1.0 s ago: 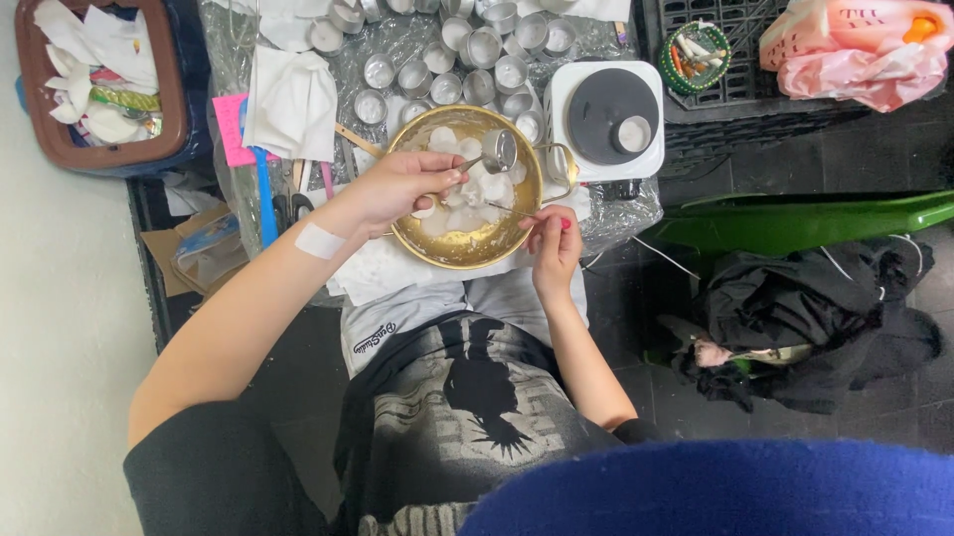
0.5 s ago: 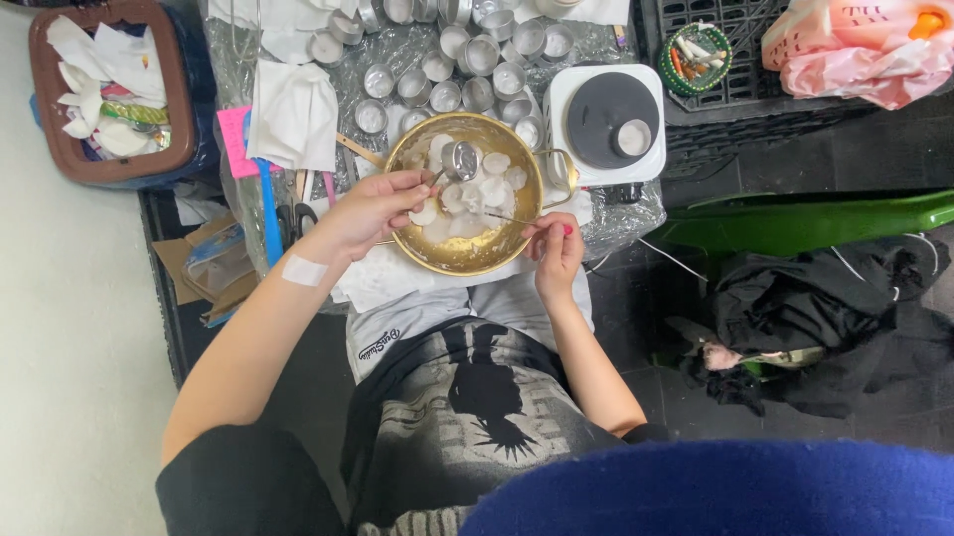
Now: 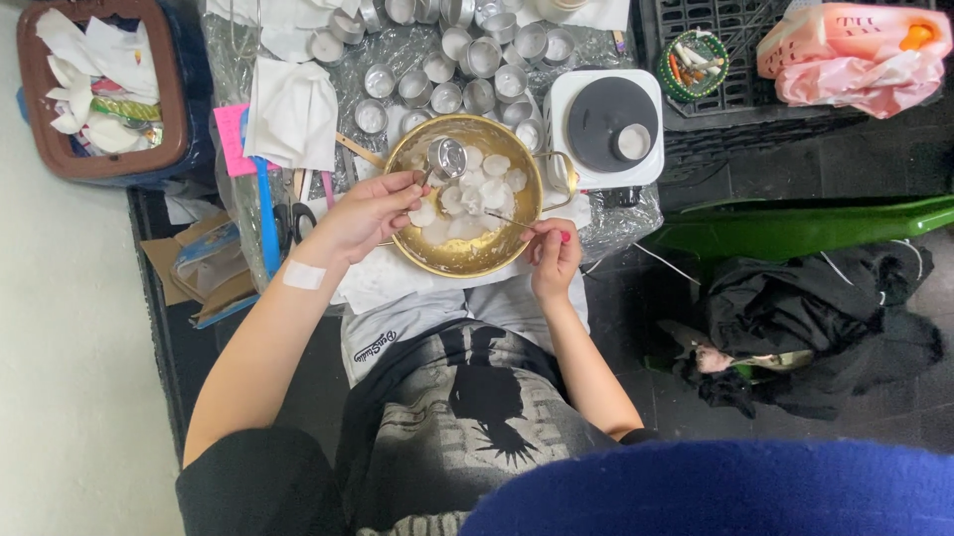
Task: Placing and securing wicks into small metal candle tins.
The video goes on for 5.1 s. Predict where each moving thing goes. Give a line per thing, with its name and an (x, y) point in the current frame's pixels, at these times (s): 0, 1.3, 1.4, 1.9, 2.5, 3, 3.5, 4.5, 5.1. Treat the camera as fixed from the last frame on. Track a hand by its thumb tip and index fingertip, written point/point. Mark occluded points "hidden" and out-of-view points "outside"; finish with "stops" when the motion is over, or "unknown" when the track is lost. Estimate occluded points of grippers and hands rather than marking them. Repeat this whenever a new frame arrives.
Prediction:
metal tweezers: (425, 177) (423, 184) (426, 180) (463, 36) hidden hidden hidden hidden hidden
left hand: (413, 189)/(427, 180) (411, 195)/(425, 184) (413, 191)/(426, 182) (452, 42)/(458, 33) (395, 73)/(406, 63) (379, 105)/(390, 93) (344, 95)/(343, 81) (409, 81)/(413, 74) (415, 78)/(419, 65)

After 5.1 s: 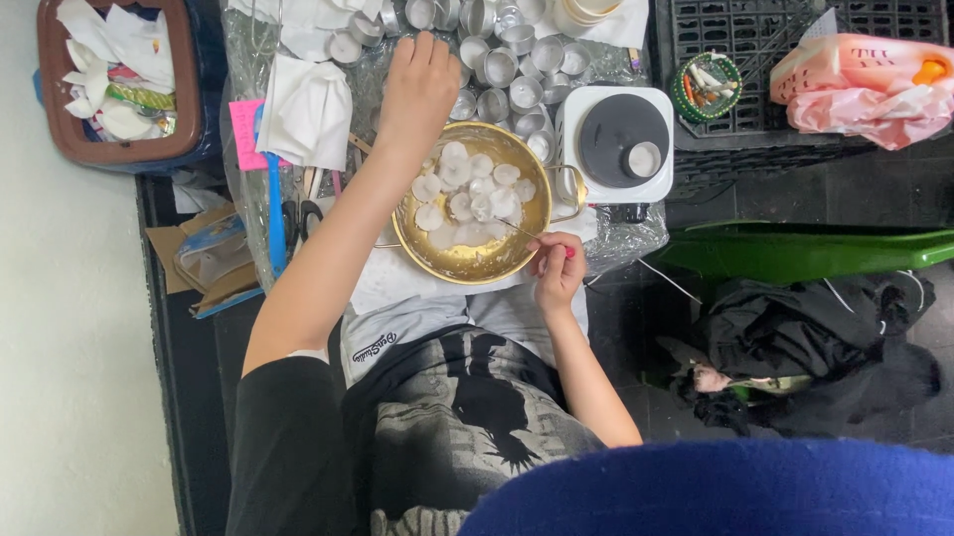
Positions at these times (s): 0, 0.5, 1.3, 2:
thin metal tool with pink handle: (534, 237) (533, 238) (535, 239) (560, 250)
small metal candle tin: hidden hidden (436, 136) (473, 205)
left hand: (434, 82)/(438, 69) (431, 85)/(435, 73) (422, 159)/(439, 141) (454, 202)/(457, 200)
right hand: (560, 246)/(547, 241) (558, 245)/(546, 241) (558, 244)/(546, 240) (587, 249)/(572, 242)

